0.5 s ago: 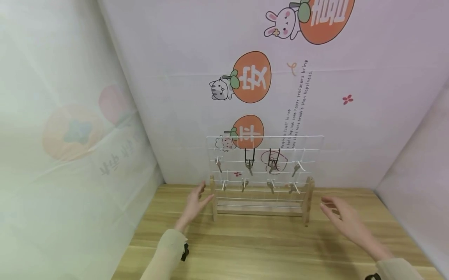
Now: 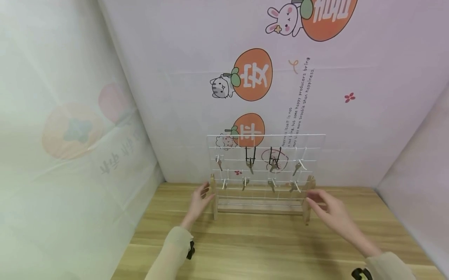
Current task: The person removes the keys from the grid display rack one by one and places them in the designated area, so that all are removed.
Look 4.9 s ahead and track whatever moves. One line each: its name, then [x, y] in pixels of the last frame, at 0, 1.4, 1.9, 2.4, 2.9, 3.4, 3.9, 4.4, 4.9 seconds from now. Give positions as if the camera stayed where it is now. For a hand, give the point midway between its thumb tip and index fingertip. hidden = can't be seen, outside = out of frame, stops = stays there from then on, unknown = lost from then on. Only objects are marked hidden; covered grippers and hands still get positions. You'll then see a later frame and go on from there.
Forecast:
right hand: [311, 197] [268, 188] [257, 184] [239, 180] [230, 170] [226, 164] stops

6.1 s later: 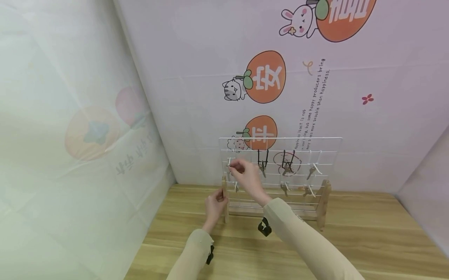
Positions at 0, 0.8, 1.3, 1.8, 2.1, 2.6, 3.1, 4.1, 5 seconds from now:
silver key: [227, 171] [229, 178] [235, 191] [241, 205] [246, 214] [250, 226] [252, 236] [245, 239] [245, 240]
right hand: [234, 167] [236, 173] [241, 187] [249, 201] [254, 209] [259, 222] [260, 231] [254, 236] [252, 237]

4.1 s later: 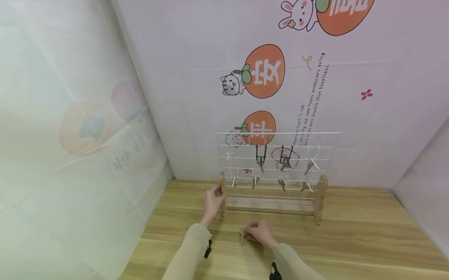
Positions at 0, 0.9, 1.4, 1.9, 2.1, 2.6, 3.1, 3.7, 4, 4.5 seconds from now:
right hand: [251, 231] [250, 232] [251, 233] [251, 234] [251, 234] [251, 233] [252, 232] [254, 224] [254, 217] [253, 208]

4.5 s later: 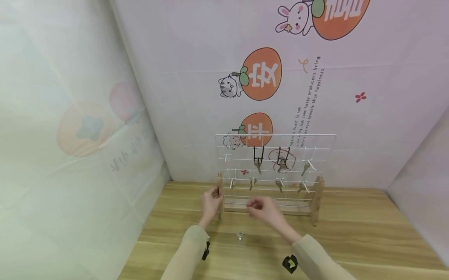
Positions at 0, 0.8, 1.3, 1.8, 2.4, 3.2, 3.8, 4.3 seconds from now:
silver key: [257, 166] [257, 166] [257, 166] [257, 166] [255, 169] [255, 173] stops
right hand: [251, 208] [264, 173] [266, 167] [266, 165] [264, 165] [262, 167] [263, 169] [263, 170]

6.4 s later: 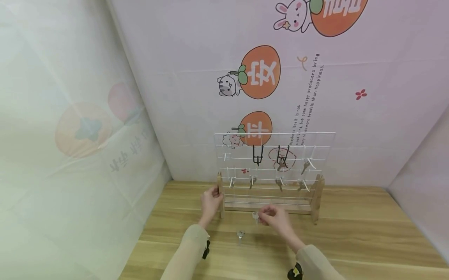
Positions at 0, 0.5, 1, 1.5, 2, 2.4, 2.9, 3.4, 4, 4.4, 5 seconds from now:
silver key: [256, 218] [255, 231] [253, 236] stops
right hand: [264, 214] [263, 228] [261, 233] stops

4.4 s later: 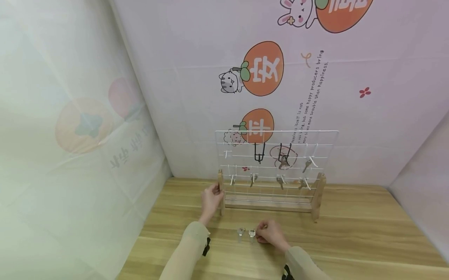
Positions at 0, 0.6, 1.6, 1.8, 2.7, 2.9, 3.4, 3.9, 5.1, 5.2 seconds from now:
silver key: [282, 162] [282, 162] [282, 162] [282, 162] [282, 162] [282, 162] [282, 162] [282, 163] [282, 170] [282, 171]
right hand: [262, 233] [262, 233] [276, 213] [279, 207] [294, 169] [293, 166] [292, 162] [292, 161] [291, 166] [292, 167]

